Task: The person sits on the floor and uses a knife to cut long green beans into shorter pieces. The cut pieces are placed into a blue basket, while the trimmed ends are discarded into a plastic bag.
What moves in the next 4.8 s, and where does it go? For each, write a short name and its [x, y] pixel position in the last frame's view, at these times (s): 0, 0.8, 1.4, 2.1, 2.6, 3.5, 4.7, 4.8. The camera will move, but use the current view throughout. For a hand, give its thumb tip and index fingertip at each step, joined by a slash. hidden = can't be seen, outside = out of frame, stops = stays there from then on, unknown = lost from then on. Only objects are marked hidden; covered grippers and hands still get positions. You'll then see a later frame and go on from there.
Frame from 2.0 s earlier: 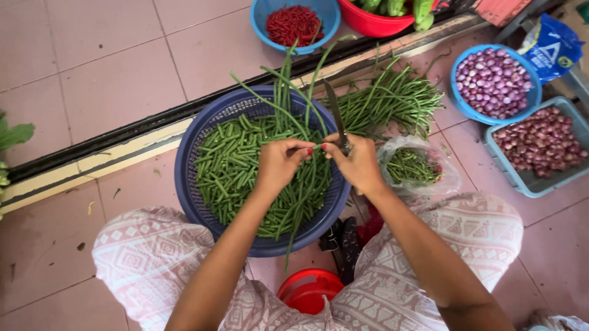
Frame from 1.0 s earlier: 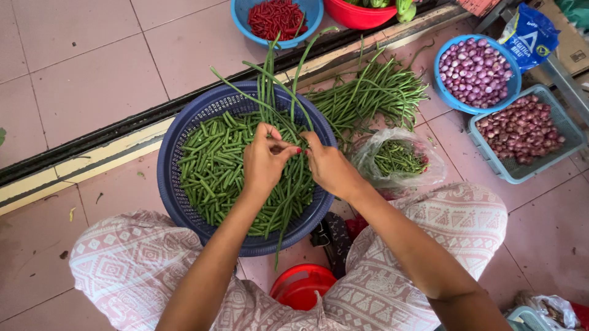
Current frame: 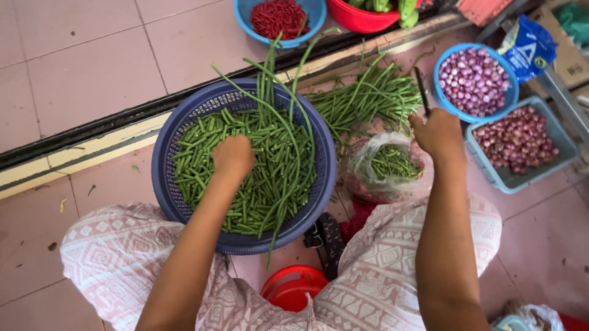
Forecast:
kitchen knife with wooden handle: [426, 106] [395, 95] [371, 92] [318, 107] [315, 129] [340, 105] [315, 121] [315, 119]
bunch of long green beans: [271, 109] [231, 98] [93, 106] [297, 137] [278, 143] [280, 171] [285, 166] [285, 166]
left hand: [248, 152]/[244, 149] [225, 90]/[227, 94] [87, 23]/[76, 34] [305, 157]/[302, 153] [207, 102]/[216, 86] [298, 138]/[307, 142] [284, 153]/[288, 146] [286, 152]/[289, 142]
right hand: [408, 116]/[423, 120] [381, 108]/[396, 99] [359, 109]/[366, 103] [297, 128]/[300, 113] [296, 152]/[293, 139] [325, 111]/[314, 104] [294, 139]/[297, 132] [295, 135]/[296, 131]

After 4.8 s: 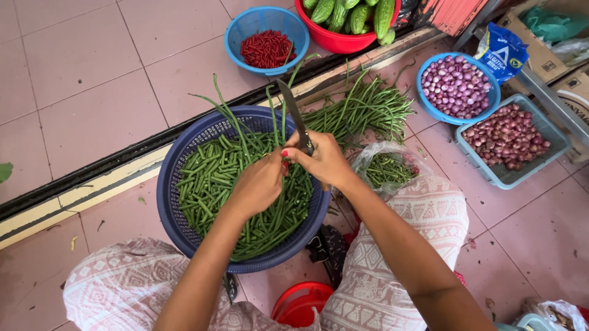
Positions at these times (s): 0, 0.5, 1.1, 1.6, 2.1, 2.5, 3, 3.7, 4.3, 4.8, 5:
kitchen knife with wooden handle: [303, 134] [287, 147] [299, 142] [385, 137] [316, 115] [264, 130] [253, 144] [267, 134] [254, 147] [254, 146] [260, 145]
bunch of long green beans: [279, 179] [273, 180] [286, 179] [305, 172] [277, 177] [231, 183] [237, 181] [237, 184] [236, 185] [240, 183] [245, 183]
left hand: [279, 167]/[282, 157] [274, 158]/[278, 165] [292, 157]/[290, 158] [332, 134]/[339, 143] [289, 147]/[304, 156] [233, 146]/[243, 158] [241, 150]/[250, 162] [247, 155]/[261, 165] [241, 152]/[248, 165] [245, 154]/[253, 165] [253, 157]/[256, 166]
right hand: [286, 151]/[287, 146] [296, 160]/[281, 132] [307, 160]/[308, 143] [377, 147]/[392, 128] [299, 126]/[300, 129] [263, 137]/[245, 107] [262, 158]/[250, 132] [252, 144]/[255, 146] [265, 158]/[240, 126] [264, 163]/[250, 134] [268, 163]/[268, 142]

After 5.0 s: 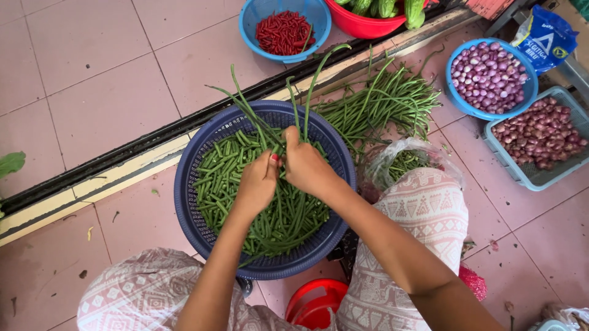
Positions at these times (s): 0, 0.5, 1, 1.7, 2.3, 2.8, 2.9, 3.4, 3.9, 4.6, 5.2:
kitchen knife with wooden handle: [282, 143] [297, 138] [306, 120] [273, 143] [286, 136] [312, 113] [314, 112] [278, 140] [279, 143] [292, 134] [310, 110]
bunch of long green beans: [265, 184] [261, 188] [264, 178] [255, 180] [259, 181] [270, 171] [270, 170] [260, 174] [265, 177] [268, 179] [266, 169]
left hand: [274, 156]/[276, 165] [267, 156]/[273, 166] [271, 154]/[283, 161] [259, 148]/[267, 157] [269, 152]/[278, 155] [276, 150]/[286, 161] [276, 151]/[286, 161] [264, 148]/[271, 158] [273, 151]/[277, 159] [277, 153]/[286, 160] [274, 151]/[280, 159]
right hand: [289, 163]/[290, 141] [282, 154]/[285, 133] [291, 127]/[292, 129] [286, 157]/[265, 122] [281, 152]/[283, 130] [293, 125]/[293, 126] [295, 121]/[296, 123] [285, 150]/[263, 119] [285, 157]/[283, 135] [279, 145]/[280, 142] [294, 121]/[292, 114]

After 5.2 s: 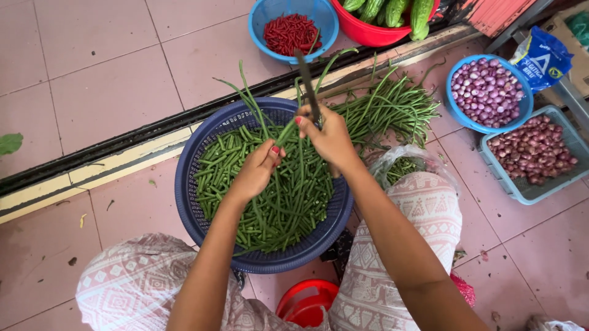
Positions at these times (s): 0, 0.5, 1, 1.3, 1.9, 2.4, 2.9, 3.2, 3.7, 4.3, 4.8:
kitchen knife with wooden handle: [315, 110] [281, 143] [287, 134] [295, 135] [315, 115] [284, 137] [288, 134] [297, 134] [306, 116] [278, 140] [292, 135]
left hand: [276, 148]/[281, 157] [269, 147]/[271, 153] [270, 150]/[269, 153] [279, 157]/[280, 159] [276, 151]/[282, 161] [269, 146]/[276, 154] [281, 151]/[280, 155] [275, 152]/[281, 160] [272, 151]/[278, 160] [268, 148]/[271, 158] [273, 150]/[279, 160]
right hand: [298, 120]/[297, 113] [289, 155]/[278, 127] [281, 152]/[291, 127] [278, 146]/[281, 147] [298, 119]/[302, 115] [291, 147]/[275, 118] [289, 149]/[299, 129] [283, 146]/[284, 140] [292, 125]/[295, 113] [287, 157]/[279, 129] [284, 150]/[286, 130]

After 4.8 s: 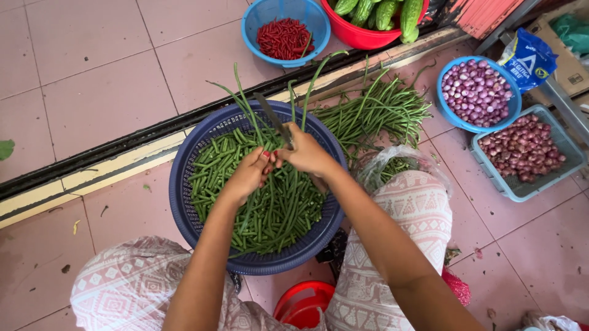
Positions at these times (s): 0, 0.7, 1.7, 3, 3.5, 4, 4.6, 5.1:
kitchen knife with wooden handle: [285, 137] [301, 125] [272, 137] [295, 126] [294, 130] [271, 147] [294, 132] [324, 115]
bunch of long green beans: [263, 167] [267, 159] [264, 163] [271, 166] [266, 158] [262, 159] [268, 170] [275, 178]
left hand: [267, 152]/[273, 162] [267, 157]/[274, 167] [267, 155]/[273, 163] [269, 155]/[283, 161] [266, 153]/[274, 163] [263, 148]/[270, 161] [272, 153]/[284, 160] [277, 160]/[294, 159]
right hand: [278, 152]/[279, 132] [284, 132]/[287, 125] [278, 157]/[280, 137] [279, 137]/[281, 138] [280, 136]/[280, 119] [282, 161]/[266, 134] [283, 145]/[279, 140] [317, 132]/[317, 130]

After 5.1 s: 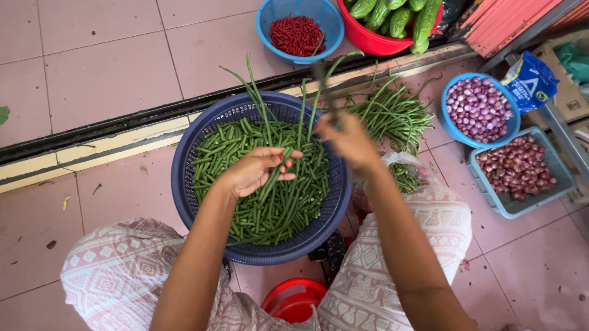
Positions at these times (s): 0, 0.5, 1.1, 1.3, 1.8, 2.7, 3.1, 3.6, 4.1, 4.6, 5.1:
kitchen knife with wooden handle: [332, 114] [377, 123] [351, 115] [335, 120] [309, 149] [354, 125] [401, 127] [367, 128] [348, 121] [314, 123] [299, 123]
bunch of long green beans: [300, 152] [300, 152] [348, 146] [342, 123] [276, 167] [354, 170] [372, 176] [371, 182] [343, 187] [280, 157] [267, 159]
left hand: [283, 154]/[298, 154] [276, 135]/[277, 137] [308, 104]/[302, 105] [294, 84]/[290, 78] [209, 21]/[217, 12] [347, 148]/[347, 137] [348, 137]/[355, 141] [343, 145]/[341, 157] [325, 148]/[329, 152] [275, 134]/[279, 142] [291, 136]/[294, 144]
right hand: [324, 130]/[324, 129] [365, 138]/[379, 130] [330, 126]/[330, 125] [314, 130]/[313, 129] [304, 176]/[303, 172] [351, 146]/[362, 134] [385, 131]/[383, 127] [346, 137]/[346, 135] [329, 133]/[329, 134] [309, 128]/[305, 99] [302, 140]/[306, 118]

